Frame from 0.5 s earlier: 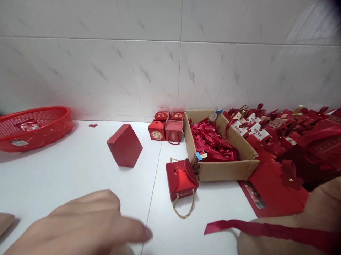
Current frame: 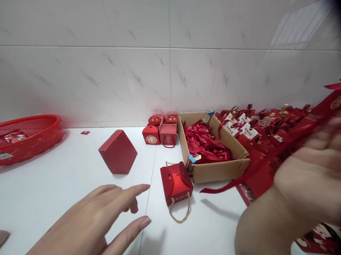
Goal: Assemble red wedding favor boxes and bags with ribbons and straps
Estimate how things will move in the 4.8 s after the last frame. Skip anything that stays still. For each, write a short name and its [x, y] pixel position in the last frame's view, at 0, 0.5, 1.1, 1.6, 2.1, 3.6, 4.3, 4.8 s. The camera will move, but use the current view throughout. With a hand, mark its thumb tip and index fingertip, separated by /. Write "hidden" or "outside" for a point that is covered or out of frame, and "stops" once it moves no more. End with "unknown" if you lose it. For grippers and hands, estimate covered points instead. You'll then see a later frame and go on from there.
cardboard box of ribbons: [212, 151] [206, 150] [205, 148] [206, 146] [206, 145] [207, 148] [210, 149] [213, 150]
red satin ribbon: hidden [231, 196] [235, 203] [239, 210] stops
bunch of red ribbons: [205, 144] [205, 144] [205, 144] [205, 144] [205, 144] [204, 151] [210, 153] [215, 128]

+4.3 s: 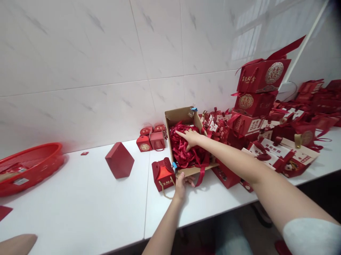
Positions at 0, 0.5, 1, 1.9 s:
bunch of red ribbons: [186, 147] [186, 128] [185, 144] [187, 143]
left hand: [183, 171]/[191, 175] [183, 171]/[191, 173] [183, 170]/[192, 172] [121, 162]/[124, 164]
right hand: [182, 145]/[180, 136] [183, 105]/[184, 105] [179, 133]/[183, 131] [208, 186]/[206, 188]

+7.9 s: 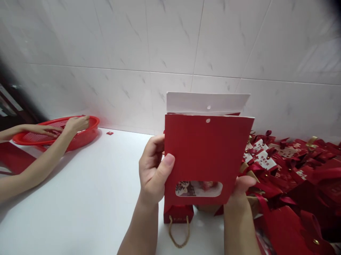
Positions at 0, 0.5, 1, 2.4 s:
red gift bag with window: [205, 156] [199, 156] [192, 145] [206, 199]
left hand: [173, 151]/[174, 140] [174, 144]/[174, 138] [157, 149]/[159, 143] [194, 161]/[193, 160]

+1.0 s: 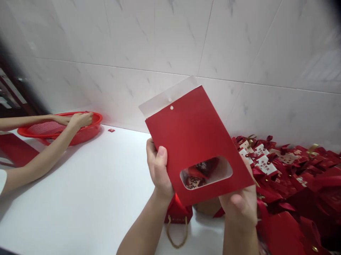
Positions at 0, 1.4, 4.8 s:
red gift bag with window: [197, 145] [208, 199] hidden
left hand: [162, 148]/[164, 142] [198, 162]/[197, 161] [240, 183]/[238, 182]

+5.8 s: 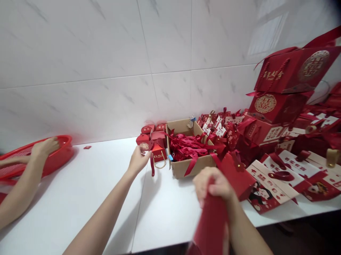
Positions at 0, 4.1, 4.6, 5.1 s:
red gift bag with window: hidden hidden [165, 208] [146, 187]
thin red strap: [152, 161] [171, 159] [148, 165] [132, 166]
red strap with flower: hidden hidden [188, 191] [178, 207]
left hand: [153, 149]/[148, 149] [174, 133]/[172, 132] [144, 170]/[141, 175] [134, 169]/[134, 170]

